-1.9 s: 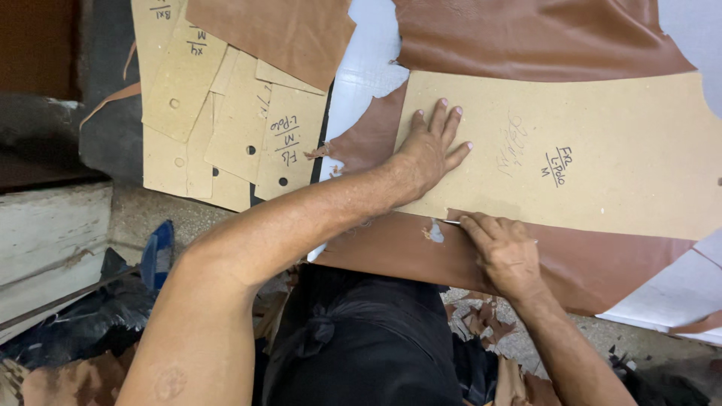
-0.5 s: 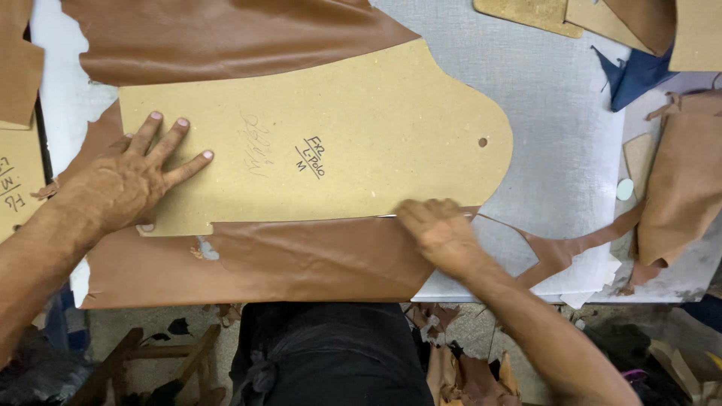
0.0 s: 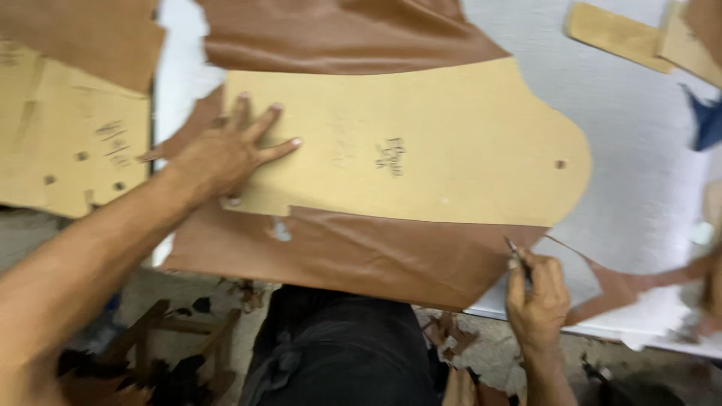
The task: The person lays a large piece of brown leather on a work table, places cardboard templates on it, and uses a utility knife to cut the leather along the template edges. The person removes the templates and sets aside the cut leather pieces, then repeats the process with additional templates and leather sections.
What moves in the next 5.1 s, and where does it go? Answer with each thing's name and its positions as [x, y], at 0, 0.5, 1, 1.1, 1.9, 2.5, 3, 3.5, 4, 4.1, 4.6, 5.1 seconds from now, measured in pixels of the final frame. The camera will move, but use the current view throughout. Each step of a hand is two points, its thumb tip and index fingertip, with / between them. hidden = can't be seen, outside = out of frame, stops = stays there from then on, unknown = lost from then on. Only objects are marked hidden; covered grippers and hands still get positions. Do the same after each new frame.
slim metal utility knife: [517, 255] [315, 230] [307, 235] [305, 240] outside outside outside [487, 293] [583, 188] [591, 173] [614, 235] [547, 186]
large cardboard sleeve template: [406, 144] [406, 144] [406, 144] [406, 144] [459, 223] outside outside hidden hidden hidden hidden hidden
smooth brown leather sleeve panel: hidden hidden hidden hidden [358, 121] [358, 121] [358, 121] [358, 121] [411, 149] [407, 143] [427, 163] [434, 168]
L-shaped brown leather offcut: [316, 254] [316, 254] [316, 254] [316, 254] [316, 254] [316, 254] [316, 254] [326, 236] [286, 243] stops
left hand: [224, 168]/[301, 144] [274, 207]/[314, 142] [280, 204]/[320, 141] [276, 198]/[315, 140] [310, 260]/[322, 257] [361, 370]/[370, 355] [369, 361]/[378, 344] [273, 237]/[275, 223] [347, 234]/[348, 200] [363, 235]/[360, 194] [239, 194]/[252, 178] [271, 145]/[268, 133]
right hand: [511, 257]/[515, 250] [311, 244]/[317, 232] [303, 246]/[308, 237] [304, 250]/[310, 241] [430, 344]/[415, 311] outside outside [481, 285]/[487, 276] [552, 181]/[556, 195] [564, 170]/[566, 185] [575, 223]/[587, 230] [515, 192]/[540, 184]

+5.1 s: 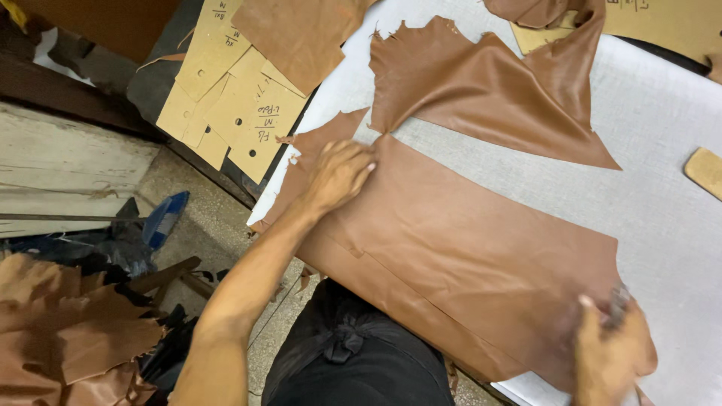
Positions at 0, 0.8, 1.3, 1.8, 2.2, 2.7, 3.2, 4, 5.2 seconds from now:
slim metal utility knife: [616, 307] [378, 179] [387, 186] [465, 344] [458, 280] [501, 272] [468, 324] [616, 343] [590, 290]
smooth brown leather sleeve panel: [496, 242] [491, 271] [477, 254] [477, 254] [477, 254] [477, 254] [477, 254] [528, 202] [663, 236]
tan suede sleeve panel: [299, 34] outside outside outside [483, 262] [482, 247] [443, 244] [481, 259] [629, 258]
left hand: [368, 165]/[370, 155] [393, 44]/[379, 2] [380, 1]/outside outside [390, 239]/[411, 233] [364, 178]/[352, 143] [334, 156]/[328, 121] [345, 177]/[333, 166] [520, 234]/[534, 238]
right hand: [578, 298]/[608, 302] [382, 182]/[391, 161] [393, 195]/[395, 180] [461, 326]/[467, 322] [464, 292]/[479, 271] [493, 284]/[508, 263] [479, 331]/[498, 308] [596, 334]/[605, 342] [581, 299]/[589, 262]

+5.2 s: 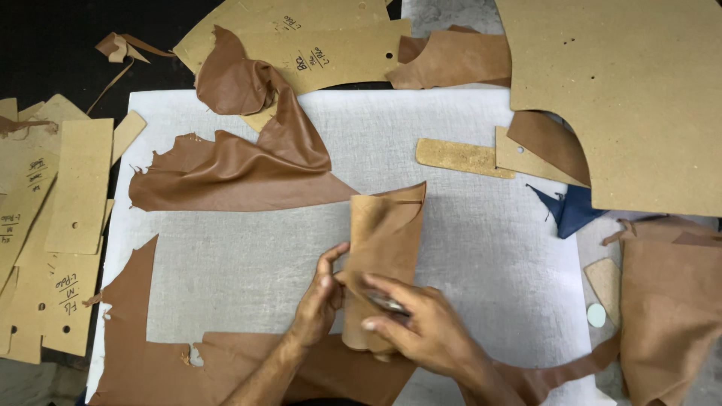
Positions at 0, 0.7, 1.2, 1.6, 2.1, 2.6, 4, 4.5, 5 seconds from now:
slim metal utility knife: [389, 304] [425, 54] [418, 45] outside hidden hidden [500, 368] outside hidden
smooth brown leather sleeve panel: [400, 237] [395, 239] [397, 241] [333, 203] [452, 49] [439, 63] stops
tan suede sleeve panel: [381, 271] [390, 267] [394, 265] [327, 218] [448, 49] [439, 63] stops
L-shaped brown leather offcut: [226, 367] [226, 367] [226, 367] [226, 367] [226, 367] [226, 367] [269, 365] [225, 370] [210, 373]
thin forked brown leather scrap: [536, 380] hidden hidden hidden hidden hidden [527, 362] hidden hidden
folded tan leather pieces: [453, 60] [470, 55] [476, 54] [496, 21] [609, 72] hidden hidden hidden hidden
left hand: [333, 279]/[354, 272] [369, 288]/[374, 274] [373, 291]/[377, 275] [331, 235]/[327, 242] [446, 109]/[441, 65] [362, 135]/[364, 117] [262, 334]/[270, 326] [145, 317]/[126, 299] [151, 315]/[131, 307]
right hand: [382, 318]/[381, 279] [423, 61]/[426, 46] [421, 50]/[437, 42] outside outside/[607, 2] unknown

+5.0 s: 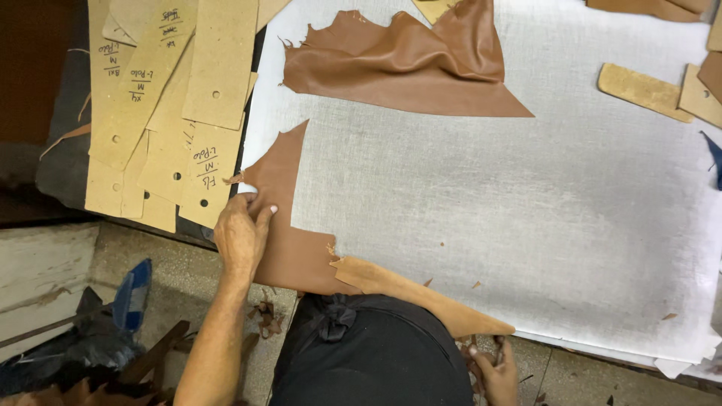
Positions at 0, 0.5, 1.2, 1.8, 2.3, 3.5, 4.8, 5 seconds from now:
slim metal utility knife: hidden hidden [510, 93] [525, 96] [539, 99] [577, 67] outside [655, 232]
large curved brown leather offcut: [412, 65] [412, 65] [427, 58] [431, 217] [369, 239] [410, 153] [467, 21] [438, 137]
L-shaped brown leather offcut: [333, 271] [343, 273] [462, 261] stops
left hand: [272, 208]/[253, 196] [269, 210]/[259, 207] [317, 40]/[298, 51] [262, 180]/[248, 169] [262, 268]/[223, 272] [347, 192]/[336, 182] [268, 1]/outside [339, 173]/[355, 169]
right hand: [481, 342]/[490, 331] [506, 348]/[510, 348] [501, 101]/[519, 103] [518, 287]/[514, 288] [512, 121]/[538, 111] [554, 79]/[552, 74] [700, 113]/[692, 105] [623, 217]/[625, 215]

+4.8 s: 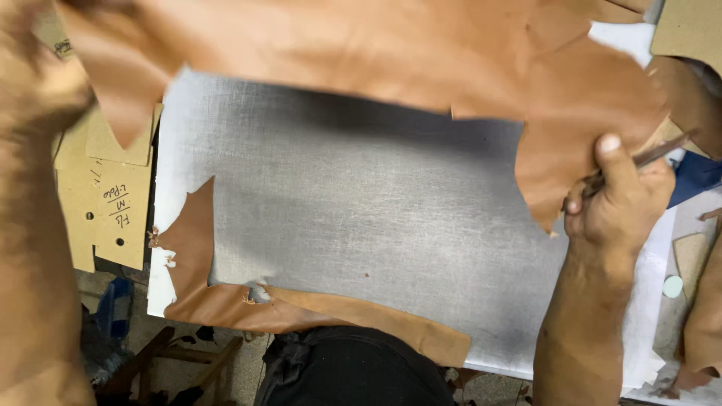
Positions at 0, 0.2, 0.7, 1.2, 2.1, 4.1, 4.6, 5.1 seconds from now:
slim metal utility knife: [643, 158] [586, 253] [557, 271] [567, 279] [566, 269] hidden hidden [419, 336]
large curved brown leather offcut: [338, 51] [344, 166] [346, 209] [359, 213] [329, 199] stops
narrow rectangular cardboard template: [34, 120] [34, 120] [34, 120] [34, 120] [34, 120] [34, 120] [35, 96] [206, 161]
left hand: [117, 41]/[124, 33] [252, 204]/[265, 201] [268, 247]/[278, 244] [366, 227]/[339, 177] [403, 259]/[404, 202] [286, 169]/[281, 154] [81, 130]/[38, 100] unknown
right hand: [609, 138]/[605, 127] [556, 237]/[559, 234] [537, 264]/[542, 275] [546, 267]/[545, 278] [544, 257]/[554, 259] unknown

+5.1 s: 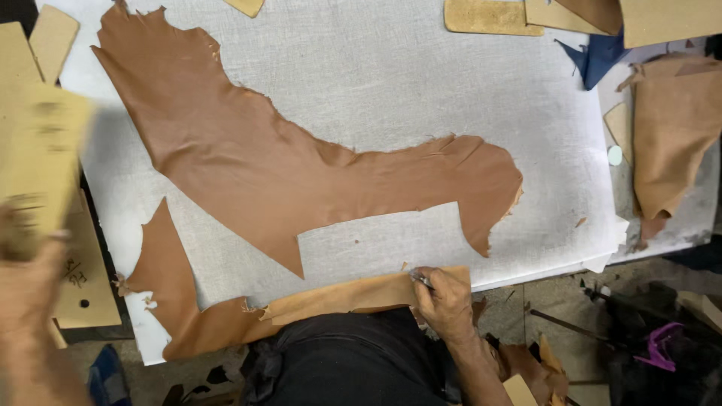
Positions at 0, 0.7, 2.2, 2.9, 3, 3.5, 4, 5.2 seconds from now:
slim metal utility knife: [423, 279] [488, 172] [493, 197] [393, 171] [357, 169] [420, 166] [498, 174] [345, 205]
narrow rectangular cardboard template: [150, 179] [412, 188] [418, 182] stops
right hand: [418, 279]/[421, 273] [481, 177]/[484, 163] [489, 192]/[491, 183] [419, 180]/[407, 166] [387, 175]/[371, 162] [447, 182]/[432, 160] [500, 190]/[502, 175] [345, 215]/[348, 200]

